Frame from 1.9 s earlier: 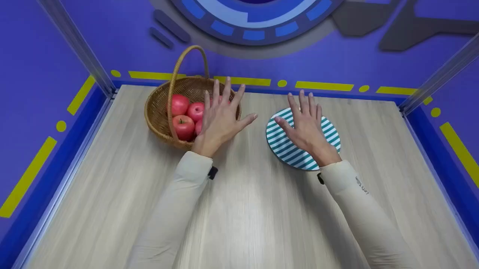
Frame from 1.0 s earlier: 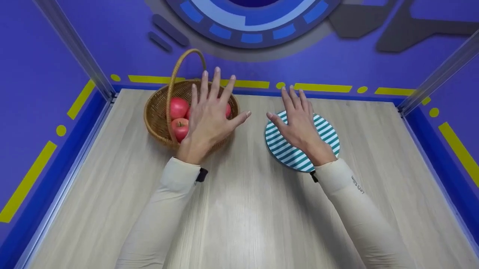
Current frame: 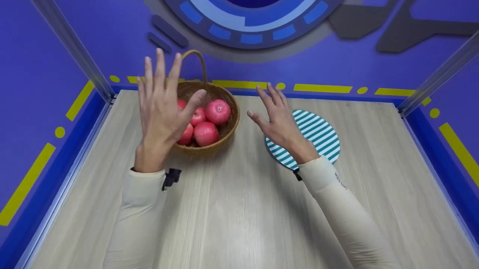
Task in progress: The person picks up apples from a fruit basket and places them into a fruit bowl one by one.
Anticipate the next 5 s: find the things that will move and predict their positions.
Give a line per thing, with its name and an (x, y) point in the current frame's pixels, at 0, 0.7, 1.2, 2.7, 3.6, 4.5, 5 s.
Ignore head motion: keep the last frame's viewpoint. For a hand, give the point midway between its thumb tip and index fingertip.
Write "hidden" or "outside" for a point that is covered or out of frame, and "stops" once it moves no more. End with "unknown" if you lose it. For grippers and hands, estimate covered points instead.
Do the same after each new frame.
wicker basket with handle: (191, 118) (191, 118) (191, 118) (191, 118) (198, 117) (209, 117) (214, 116)
pinkish red apple: (218, 111) (218, 111) (218, 111) (218, 111) (222, 111) (232, 112) (237, 111)
red apple with yellow patch: (206, 134) (206, 134) (206, 134) (206, 134) (209, 133) (220, 134) (225, 134)
left hand: (193, 76) (149, 94) (148, 112) (157, 125) (164, 125) (175, 124) (181, 124)
right hand: (255, 104) (243, 114) (236, 116) (233, 121) (240, 124) (251, 124) (256, 125)

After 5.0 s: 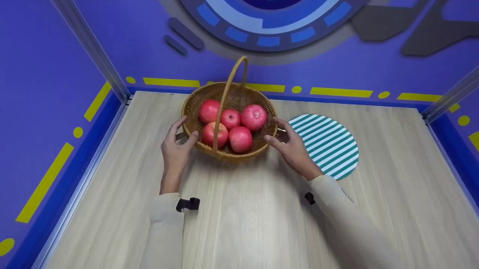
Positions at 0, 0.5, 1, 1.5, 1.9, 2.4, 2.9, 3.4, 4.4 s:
wicker basket with handle: (229, 120) (234, 120) stops
pinkish red apple: (253, 117) (258, 117) (262, 118) (265, 119) (264, 118) (261, 116) stops
right hand: (271, 130) (277, 130) (280, 131) (280, 134) (279, 134) (279, 127) (271, 117) (265, 118) (261, 120)

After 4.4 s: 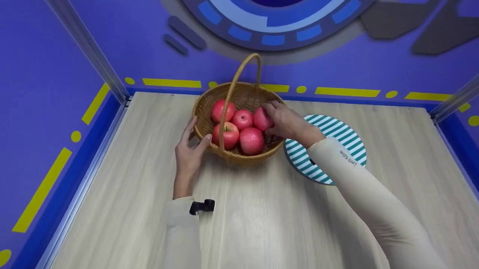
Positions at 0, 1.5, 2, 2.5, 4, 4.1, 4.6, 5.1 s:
pinkish red apple: (265, 118) (301, 106) (309, 108) (317, 111) (335, 117) (334, 118) (334, 122) (333, 123)
right hand: (266, 122) (302, 106) (311, 110) (320, 113) (338, 120) (337, 121) (338, 125) unknown

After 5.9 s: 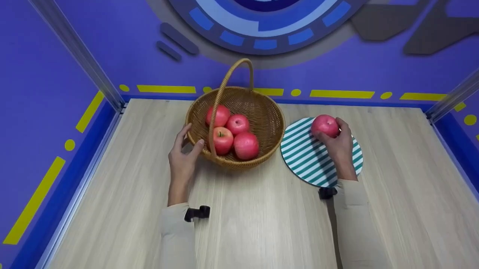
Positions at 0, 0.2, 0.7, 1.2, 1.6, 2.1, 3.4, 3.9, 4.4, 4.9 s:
right hand: (330, 128) (331, 127) (338, 121) (335, 118) (329, 118) (318, 119) (284, 122) (267, 125) (252, 136) (246, 138)

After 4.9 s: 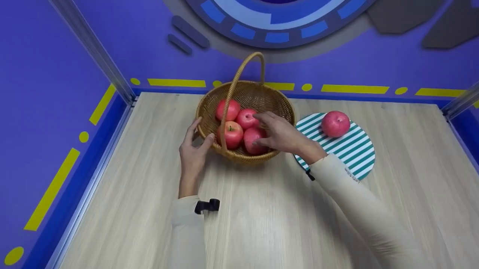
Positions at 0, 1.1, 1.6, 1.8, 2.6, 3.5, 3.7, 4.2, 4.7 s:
red apple with yellow patch: (256, 140) (258, 141) (258, 141) (257, 141) (258, 134) (280, 124) (288, 123) (308, 121) (317, 123)
right hand: (256, 132) (256, 140) (254, 141) (254, 142) (258, 136) (285, 125) (293, 124) (313, 121) (322, 123)

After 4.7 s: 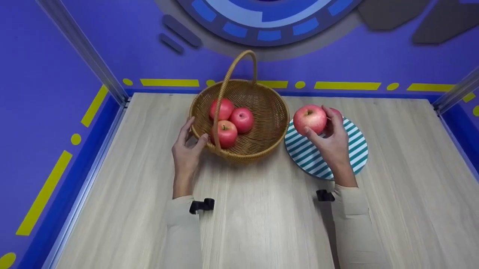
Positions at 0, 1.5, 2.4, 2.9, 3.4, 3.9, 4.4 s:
red apple with yellow patch: (310, 120) (307, 130) stops
right hand: (315, 120) (312, 131) (311, 135) stops

